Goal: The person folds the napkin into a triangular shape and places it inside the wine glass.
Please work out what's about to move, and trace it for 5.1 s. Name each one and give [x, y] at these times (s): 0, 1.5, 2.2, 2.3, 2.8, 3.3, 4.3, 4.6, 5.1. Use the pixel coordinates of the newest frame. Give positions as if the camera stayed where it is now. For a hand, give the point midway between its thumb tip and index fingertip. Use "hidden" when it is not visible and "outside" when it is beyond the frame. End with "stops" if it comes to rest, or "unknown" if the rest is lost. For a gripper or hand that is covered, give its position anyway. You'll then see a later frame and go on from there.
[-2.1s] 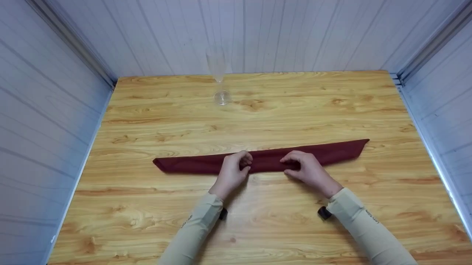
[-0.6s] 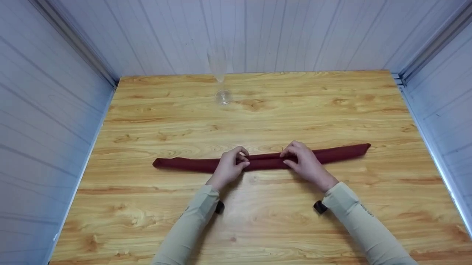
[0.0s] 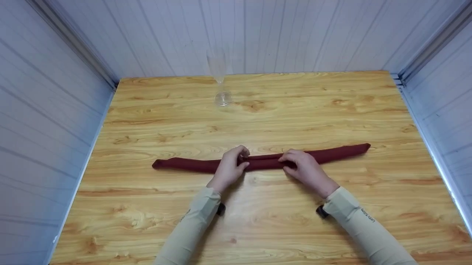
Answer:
dark red cloth napkin: [265, 162] [266, 156] [267, 156] [268, 156] [271, 156] [273, 156] stops
left hand: [247, 158] [252, 151] [255, 150] [258, 149] [263, 150] [265, 154] stops
right hand: [279, 163] [278, 151] [282, 151] stops

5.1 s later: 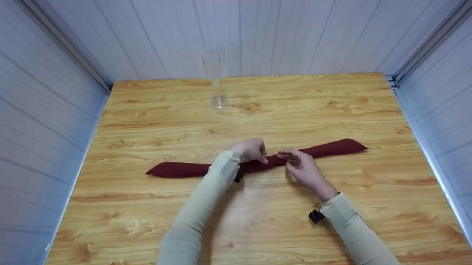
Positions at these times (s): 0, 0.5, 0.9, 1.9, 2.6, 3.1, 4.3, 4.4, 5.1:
dark red cloth napkin: [271, 161] [269, 154] [269, 144] [274, 138] [275, 136] [277, 134] [278, 128] [280, 130] [276, 129]
left hand: [263, 160] [270, 150] [276, 138] [278, 123] [280, 117] [282, 113] [278, 99] [279, 99] [274, 99]
right hand: [280, 156] [281, 152] [283, 137] [288, 108] [287, 107] [285, 102] [280, 107] [279, 107] [289, 107]

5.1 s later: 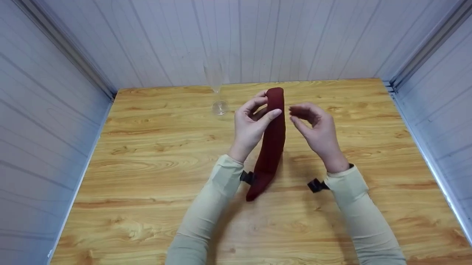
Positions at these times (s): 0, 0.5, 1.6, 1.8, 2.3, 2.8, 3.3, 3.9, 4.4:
right hand: [287, 112] [274, 124] [275, 117] [274, 116] [274, 115] [277, 118] [280, 121] [288, 110] [276, 120]

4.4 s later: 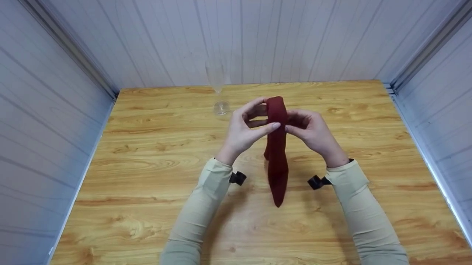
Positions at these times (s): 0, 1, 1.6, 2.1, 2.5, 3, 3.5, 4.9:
dark red cloth napkin: [277, 142] [277, 140] [281, 140] [277, 140] [270, 138] [270, 137] [280, 131] [276, 131]
left hand: [273, 111] [274, 105] [276, 110] [273, 110] [267, 108] [269, 108] [279, 126] [262, 142]
right hand: [277, 120] [284, 119] [282, 116] [281, 118] [289, 126] [279, 143] [281, 129] [272, 143]

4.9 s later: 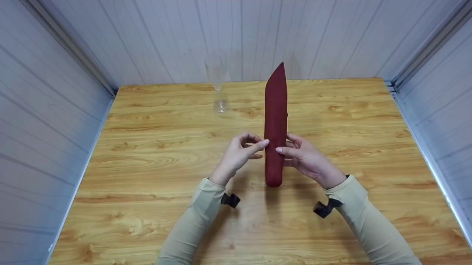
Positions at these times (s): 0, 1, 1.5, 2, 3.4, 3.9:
dark red cloth napkin: [276, 129] [270, 125] [272, 124] [274, 121] [274, 117] [271, 116]
left hand: [261, 139] [266, 143] [266, 141] [266, 138] [220, 99] [218, 91]

